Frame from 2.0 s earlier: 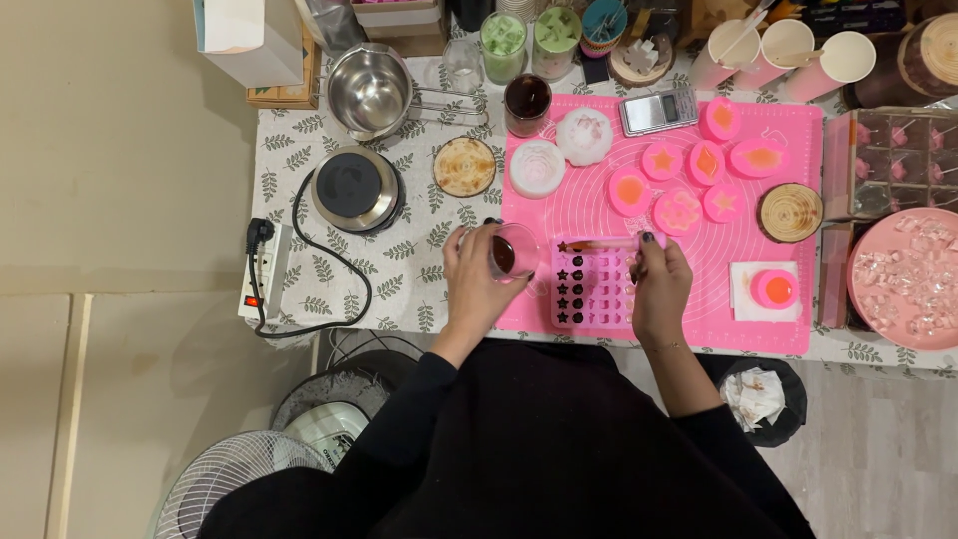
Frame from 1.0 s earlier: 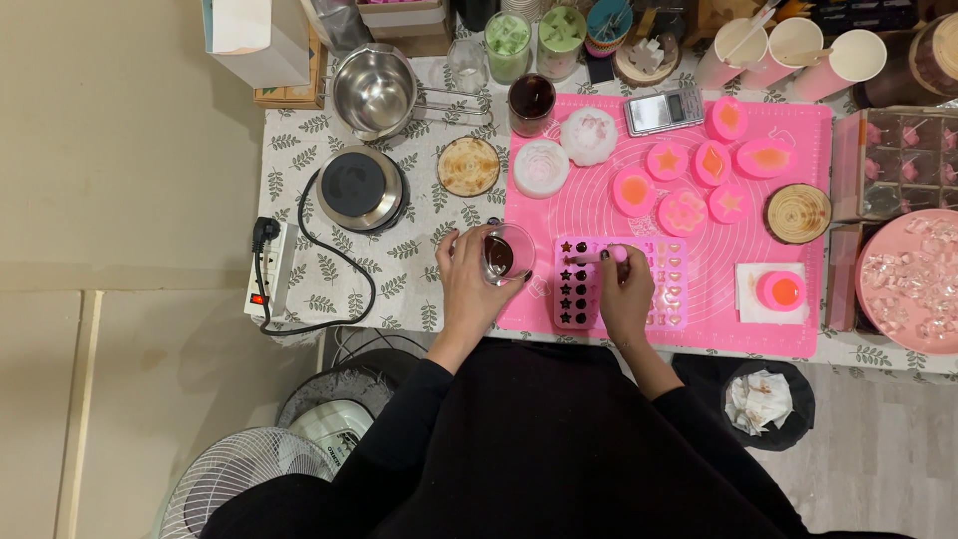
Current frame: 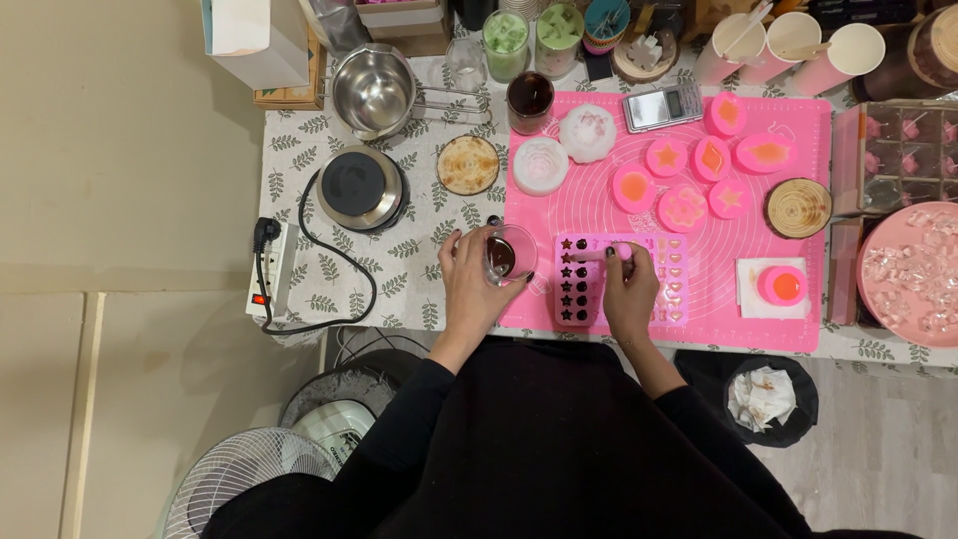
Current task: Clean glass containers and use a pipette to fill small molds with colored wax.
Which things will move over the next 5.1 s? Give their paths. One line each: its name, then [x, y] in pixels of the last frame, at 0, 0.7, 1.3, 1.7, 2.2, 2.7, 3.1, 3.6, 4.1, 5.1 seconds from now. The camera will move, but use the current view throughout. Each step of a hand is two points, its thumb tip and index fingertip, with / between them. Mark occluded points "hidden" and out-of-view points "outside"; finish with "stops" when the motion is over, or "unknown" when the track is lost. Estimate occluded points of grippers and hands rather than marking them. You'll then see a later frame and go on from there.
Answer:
clear glass cup of dark wax: [509, 255] [509, 256] [508, 258] [508, 258] [510, 258] [525, 257] [535, 260] [539, 257] [539, 255] [529, 257]
pipette with pink bulb: [602, 255] [600, 254] [605, 251] [606, 242] [596, 239] [585, 242] [549, 257] [563, 250] [584, 243] [637, 253]
left hand: [525, 283]/[489, 230] [524, 286]/[491, 232] [523, 287]/[488, 233] [523, 286]/[490, 234] [524, 285]/[490, 233] [536, 284]/[507, 231] [547, 286]/[526, 232] [548, 289]/[528, 230] [550, 284]/[527, 228] [538, 286]/[513, 231]
right hand: [611, 251]/[614, 250] [613, 251]/[612, 252] [622, 248]/[623, 252] [618, 232]/[620, 236] [603, 234]/[607, 234] [606, 235]/[606, 242] [552, 259]/[556, 253] [562, 253]/[569, 242] [610, 240]/[602, 234] [661, 249]/[656, 261]

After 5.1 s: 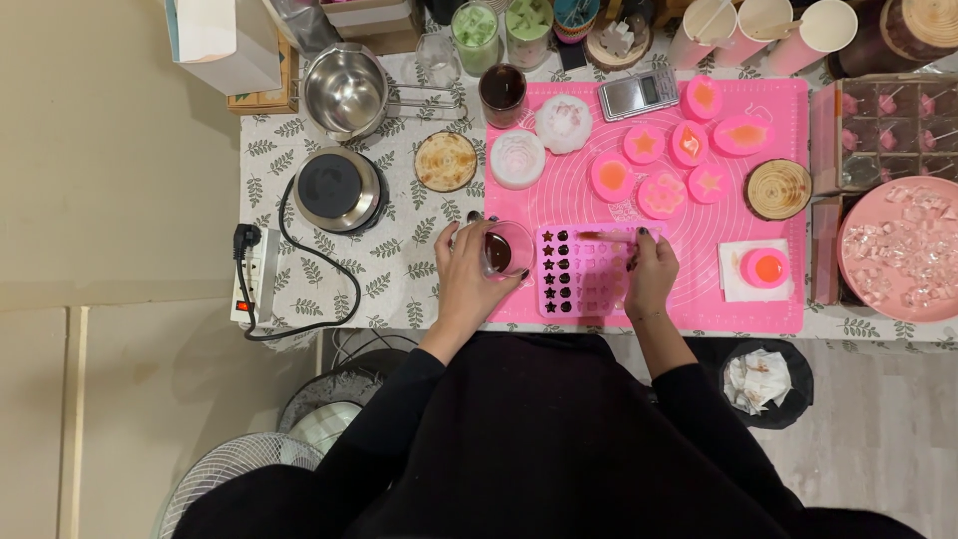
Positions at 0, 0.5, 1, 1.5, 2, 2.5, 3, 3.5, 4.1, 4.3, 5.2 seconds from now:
clear glass cup of dark wax: [506, 249] [507, 249] [509, 251] [509, 250] [510, 250] [517, 250] [552, 250] [554, 249] [549, 247] [545, 245] [507, 244]
pipette with pink bulb: [620, 237] [629, 234] [625, 232] [625, 233] [623, 232] [642, 228] [577, 248] [561, 246] [577, 237] [580, 233] [626, 246]
left hand: [517, 277]/[488, 223] [520, 278]/[487, 225] [523, 278]/[492, 224] [522, 279]/[492, 224] [521, 280]/[494, 224] [529, 278]/[503, 223] [556, 280]/[541, 218] [551, 275]/[544, 216] [553, 275]/[538, 214] [552, 275]/[530, 212] [518, 273]/[492, 219]
right hand: [643, 231]/[640, 243] [651, 229]/[645, 236] [641, 228]/[641, 228] [640, 229]/[642, 231] [638, 227]/[640, 229] [672, 226]/[667, 236] [584, 247]/[586, 239] [563, 252]/[563, 239] [580, 242]/[583, 227] [597, 232]/[597, 220] [653, 241]/[648, 244]

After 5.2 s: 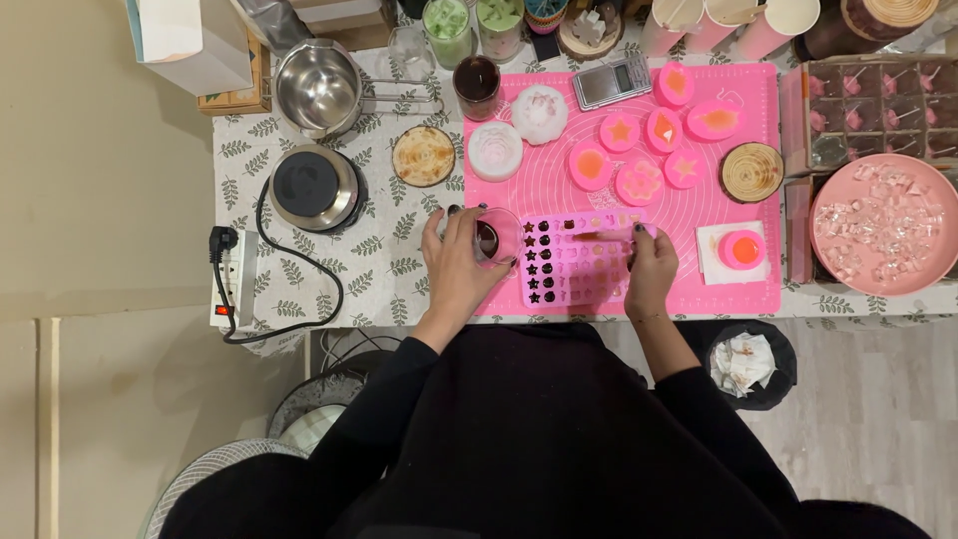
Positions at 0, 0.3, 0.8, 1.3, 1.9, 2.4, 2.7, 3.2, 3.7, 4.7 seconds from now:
clear glass cup of dark wax: [495, 235] [497, 237] [498, 237] [498, 239] [499, 240] [501, 239] [502, 240] [501, 240] [539, 241] [540, 245]
pipette with pink bulb: [615, 234] [609, 233] [608, 235] [606, 235] [607, 236] [610, 235] [613, 236] [622, 229] [564, 237] [548, 243]
left hand: [507, 264]/[480, 211] [509, 266]/[480, 212] [511, 268]/[482, 214] [511, 269]/[482, 215] [514, 270]/[483, 215] [513, 270]/[484, 215] [514, 271]/[485, 216] [514, 271]/[486, 217] [540, 271]/[525, 210] [544, 274]/[529, 211]
right hand: [641, 228]/[637, 231] [628, 228]/[626, 229] [622, 231]/[622, 230] [622, 231]/[623, 230] [622, 231]/[623, 229] [625, 231]/[625, 232] [626, 231]/[627, 231] [647, 226]/[642, 227] [574, 238]/[574, 226] [554, 248]/[554, 235]

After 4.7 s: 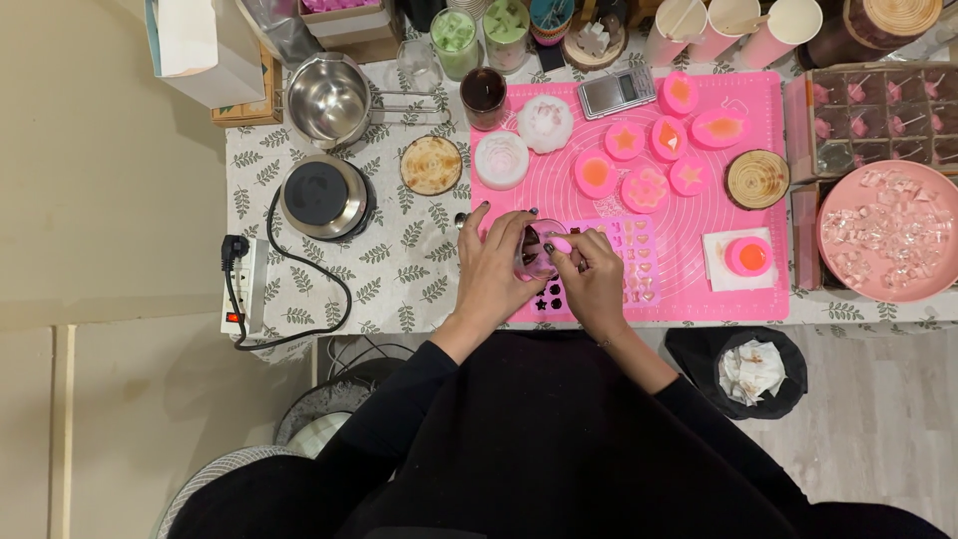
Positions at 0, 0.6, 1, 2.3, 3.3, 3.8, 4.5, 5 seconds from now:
clear glass cup of dark wax: [540, 249] [536, 246] [530, 245] [493, 247] [500, 247] stops
pipette with pink bulb: [549, 247] [556, 240] [577, 233] [608, 250] stops
left hand: [545, 277]/[529, 216] [543, 278]/[525, 215] [540, 273]/[516, 214] [505, 275]/[477, 222] [510, 276]/[483, 222] stops
right hand: [555, 251]/[554, 239] [558, 248]/[561, 230] [596, 232]/[593, 220] [621, 248]/[624, 242] [620, 249]/[623, 241] [623, 249]/[626, 242] [640, 249]/[637, 250] [626, 249]/[628, 245]

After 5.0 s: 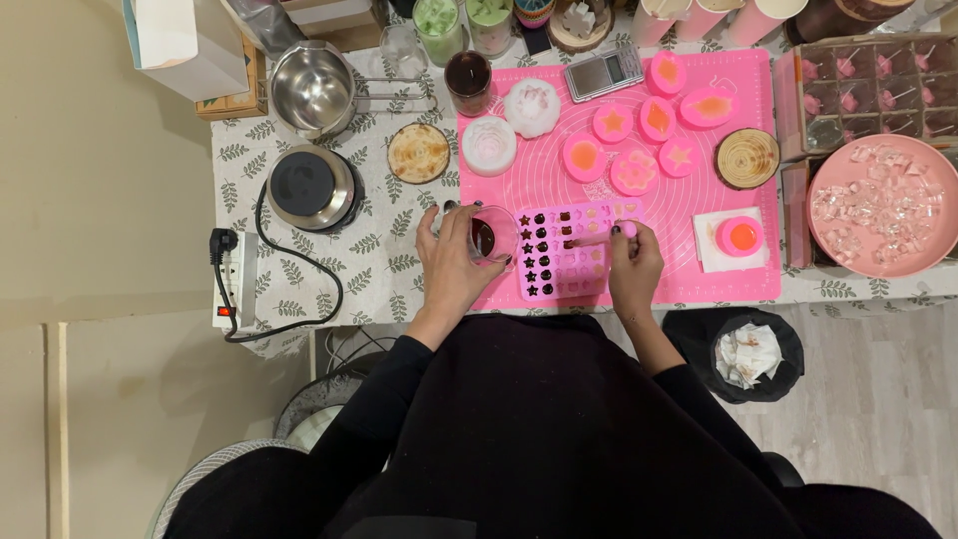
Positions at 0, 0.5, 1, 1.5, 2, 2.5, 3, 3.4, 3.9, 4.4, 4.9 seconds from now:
clear glass cup of dark wax: [493, 234] [492, 234] [495, 233] [493, 232] [496, 234] [512, 242] [523, 249] [523, 243] [525, 242] [491, 235] [491, 237]
pipette with pink bulb: [603, 237] [611, 242] [598, 249] [599, 251] [605, 251] [607, 232] [535, 244] [541, 239] [563, 226] [610, 234] [604, 244]
left hand: [504, 262]/[475, 210] [504, 261]/[476, 209] [506, 262]/[480, 207] [507, 264]/[478, 208] [508, 264]/[481, 209] [519, 278]/[498, 217] [531, 278]/[515, 219] [530, 274]/[512, 215] [531, 278]/[509, 213] [507, 264]/[480, 212] [506, 265]/[475, 215]
right hand: [616, 231]/[618, 227] [636, 235]/[630, 241] [611, 246]/[613, 239] [611, 248]/[614, 243] [620, 245]/[620, 248] [639, 228]/[634, 229] [540, 244]/[541, 234] [541, 242]/[545, 230] [581, 223]/[577, 214] [642, 227]/[631, 224] [621, 238]/[619, 235]

